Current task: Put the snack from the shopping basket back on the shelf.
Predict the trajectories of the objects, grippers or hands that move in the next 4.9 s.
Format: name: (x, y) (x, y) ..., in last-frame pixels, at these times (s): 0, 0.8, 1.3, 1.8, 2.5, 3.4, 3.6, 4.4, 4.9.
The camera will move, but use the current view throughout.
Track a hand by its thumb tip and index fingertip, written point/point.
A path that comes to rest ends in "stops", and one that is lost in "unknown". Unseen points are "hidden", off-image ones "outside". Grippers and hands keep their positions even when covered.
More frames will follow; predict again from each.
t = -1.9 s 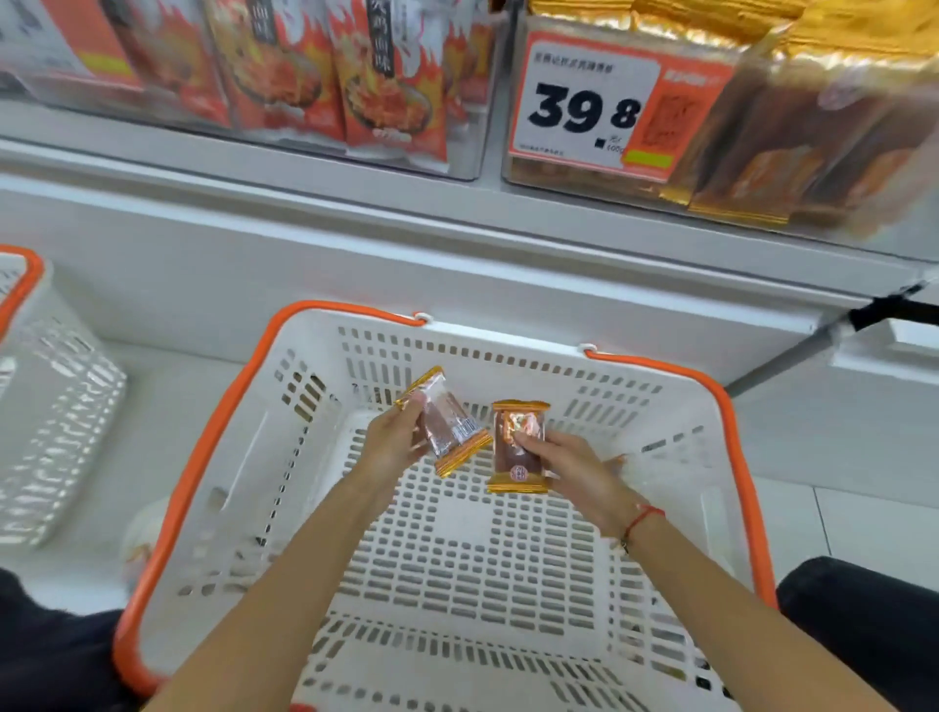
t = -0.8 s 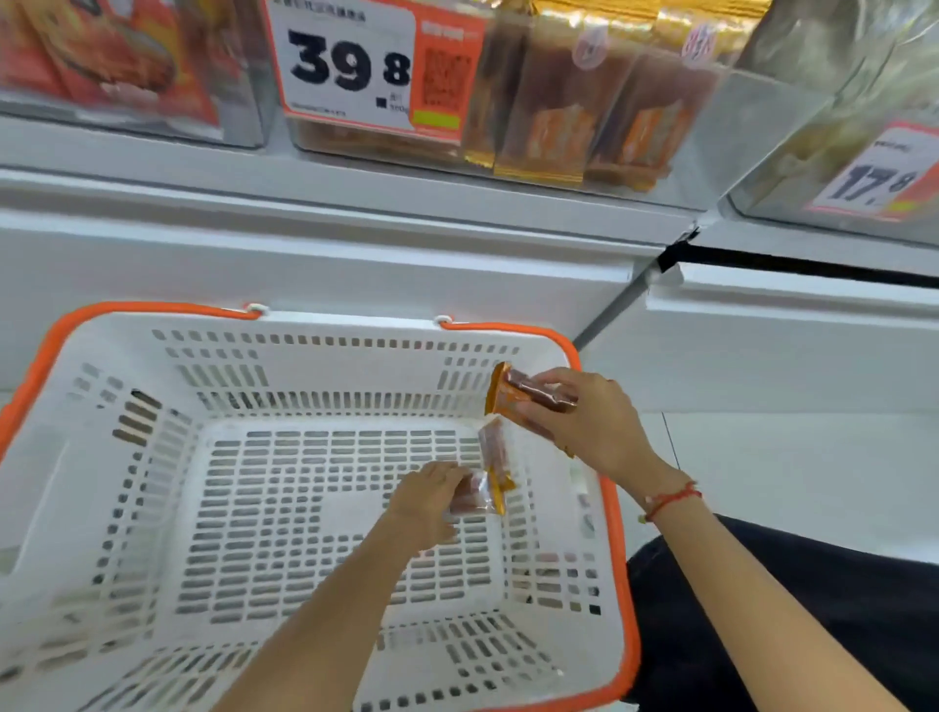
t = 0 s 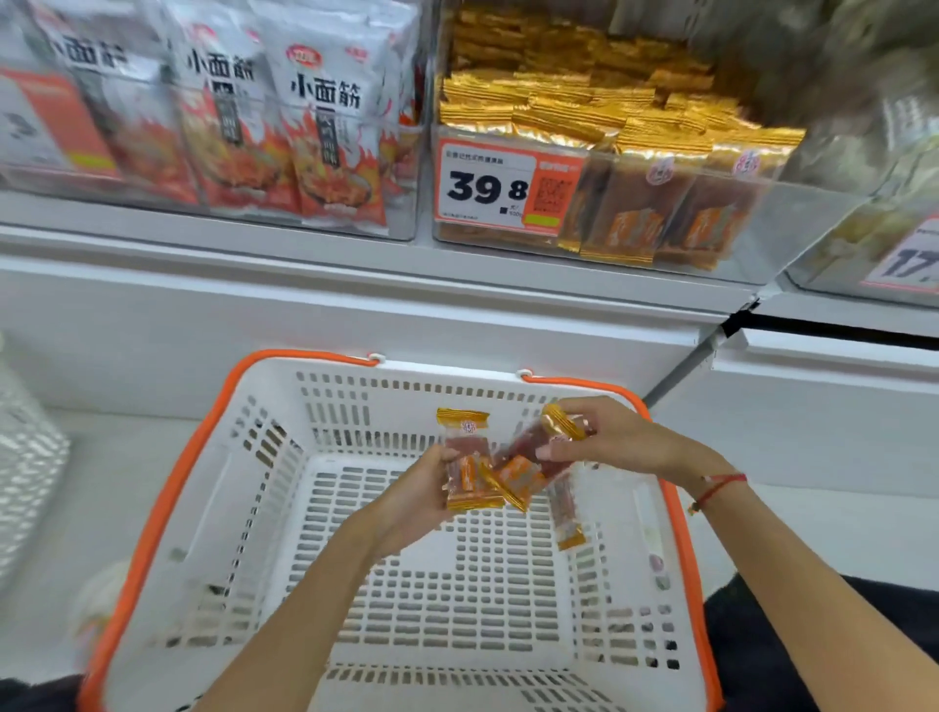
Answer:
gold-edged brown snack packet: (534, 457) (609, 423) (650, 408) (563, 451) (586, 373) outside outside outside (796, 77)
gold-edged brown snack packet: (468, 460) (605, 416) (651, 402) (565, 440) (600, 372) outside outside outside (812, 75)
gold-edged brown snack packet: (565, 512) (565, 512) (564, 507) (447, 439) (574, 366) outside outside (884, 4) (828, 81)
left hand: (461, 455)/(489, 455) (547, 425)/(565, 429) (563, 490)/(547, 490) (428, 454)/(441, 453) (570, 390)/(546, 411) outside outside/(818, 27) (822, 32)/(766, 2) (780, 100)/(767, 15)
right hand: (536, 449)/(533, 436) (601, 423)/(606, 396) (644, 408)/(656, 388) (556, 442)/(563, 435) (561, 384)/(555, 360) outside/(894, 16) outside (884, 125)/(923, 73) (840, 159)/outside

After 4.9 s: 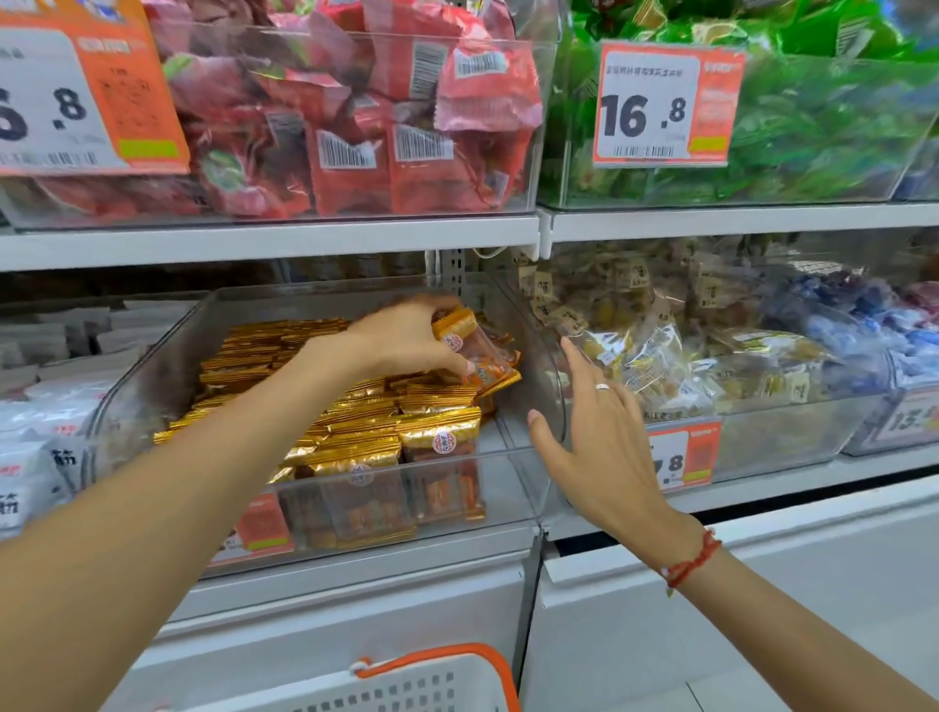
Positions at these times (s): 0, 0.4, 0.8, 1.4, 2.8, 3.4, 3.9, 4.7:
gold-edged brown snack packet: (475, 352) (493, 384) (491, 394) (484, 391) (484, 391) (484, 391) (484, 391) hidden
gold-edged brown snack packet: (478, 355) (492, 380) (491, 390) hidden hidden hidden hidden hidden
gold-edged brown snack packet: (486, 361) (489, 376) (488, 385) hidden hidden hidden hidden hidden
left hand: (480, 364)/(458, 300) (497, 400)/(489, 327) (487, 370)/(489, 349) (350, 380)/(350, 354) (467, 387)/(460, 329) (361, 360)/(347, 318) (321, 430)/(325, 392) outside
right hand: (533, 407)/(570, 333) (533, 407)/(565, 335) (536, 410)/(562, 341) (533, 398)/(541, 340) (535, 389)/(526, 326) (514, 375)/(537, 329) (366, 408)/(368, 381) outside

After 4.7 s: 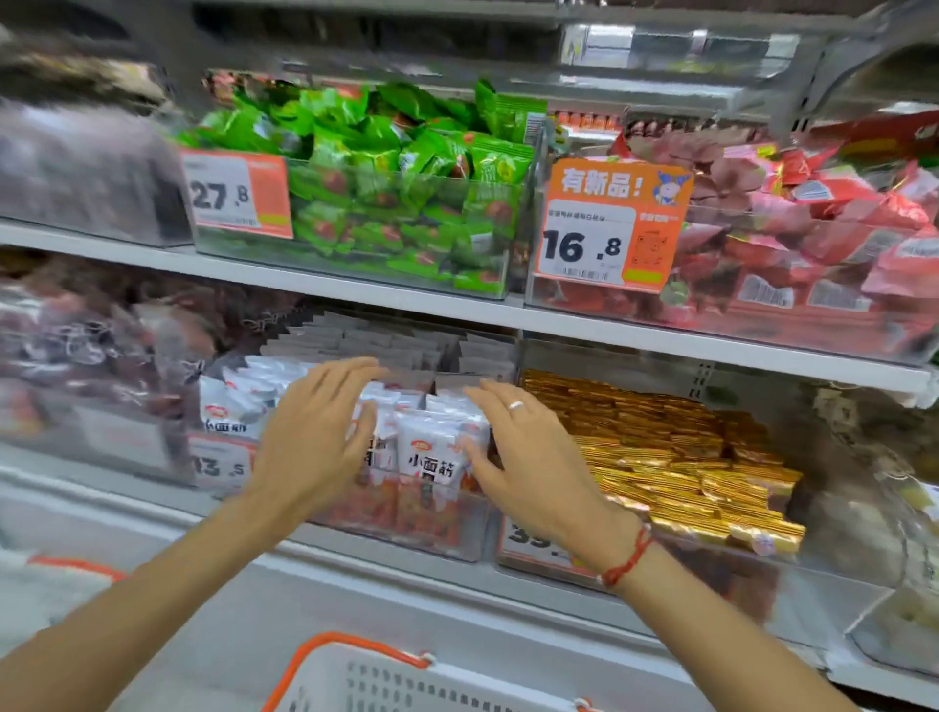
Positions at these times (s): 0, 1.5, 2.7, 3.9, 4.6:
left hand: (375, 400)/(381, 375) (369, 435)/(384, 378) (429, 459)/(446, 398) (451, 390)/(454, 368) (386, 441)/(395, 400)
right hand: (458, 432)/(463, 380) (430, 455)/(435, 389) (465, 469)/(492, 388) (484, 422)/(479, 390) (436, 412)/(414, 403)

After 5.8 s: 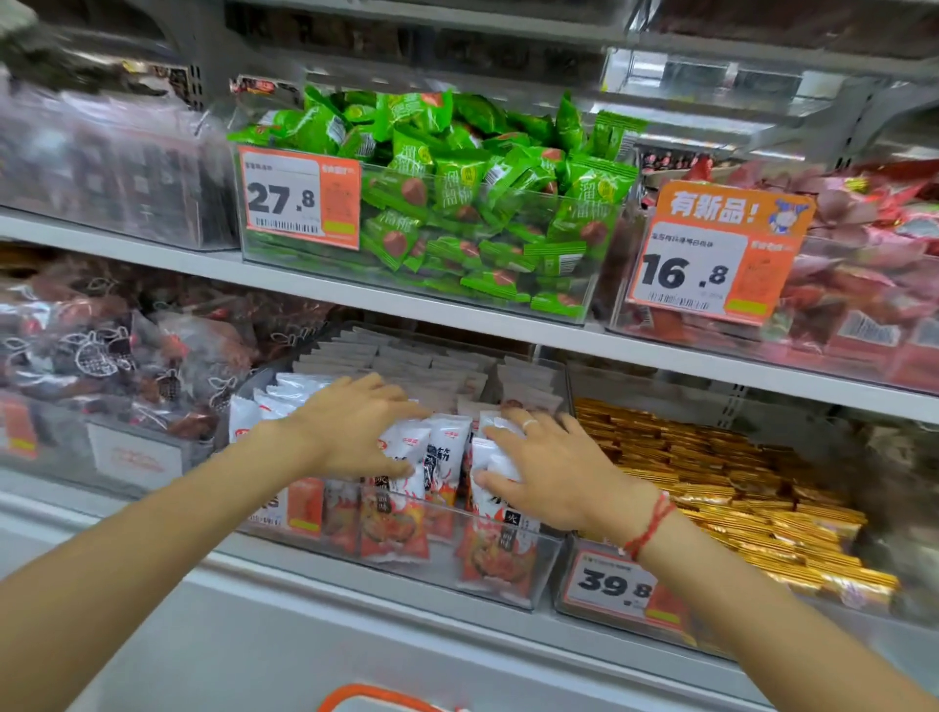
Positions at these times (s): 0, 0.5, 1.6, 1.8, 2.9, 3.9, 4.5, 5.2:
white and red snack bag: (502, 517) (499, 517) (499, 526) (499, 526) (499, 526) (502, 520) (507, 520) (483, 515)
left hand: (427, 463)/(438, 398) (462, 426)/(446, 405) (381, 433)/(371, 411) (375, 439)/(373, 418) (356, 431)/(367, 396) (470, 417)/(479, 371) (499, 414)/(498, 400) (416, 445)/(419, 419)
right hand: (471, 470)/(480, 421) (454, 481)/(486, 410) (408, 476)/(429, 427) (393, 480)/(404, 448) (424, 451)/(434, 384) (495, 494)/(529, 486) (505, 501)/(504, 423) (483, 480)/(516, 470)

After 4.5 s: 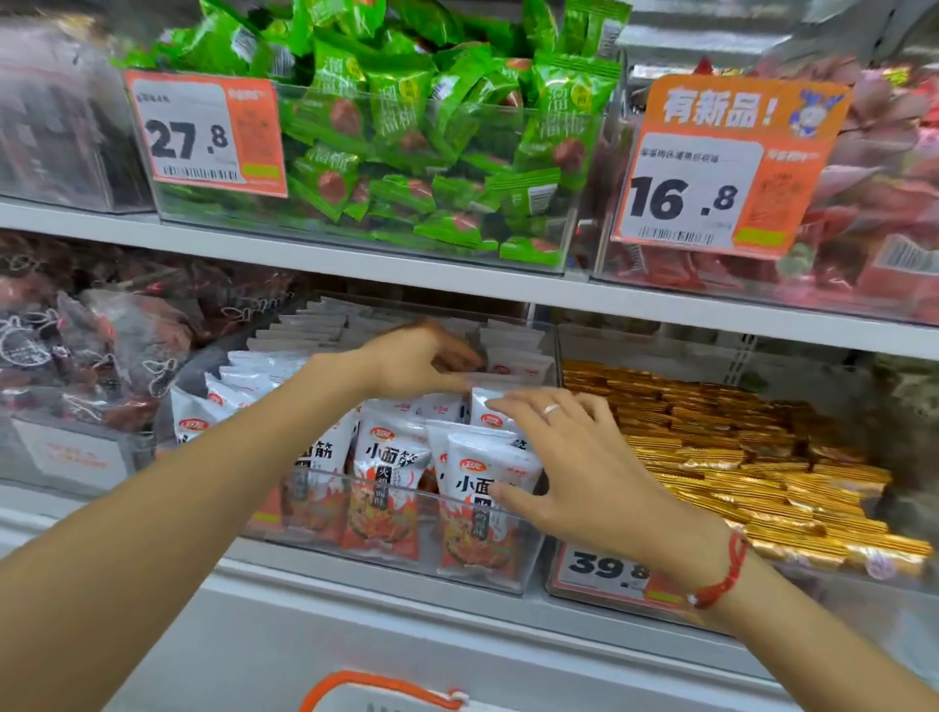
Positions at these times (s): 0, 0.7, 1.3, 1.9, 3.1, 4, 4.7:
white and red snack bag: (484, 502) (459, 496) (448, 502) (447, 497) (454, 498) (454, 498) (463, 492)
left hand: (478, 382)/(478, 367) (384, 423)/(389, 393) (437, 474)/(453, 398) (448, 460)/(446, 417) (503, 382)/(492, 364) (303, 377)/(308, 341) (346, 400)/(336, 358)
right hand: (483, 481)/(480, 393) (459, 458)/(496, 444) (447, 439)/(444, 394) (459, 386)/(461, 372) (573, 411)/(560, 373) (423, 465)/(435, 394) (385, 403)/(427, 381)

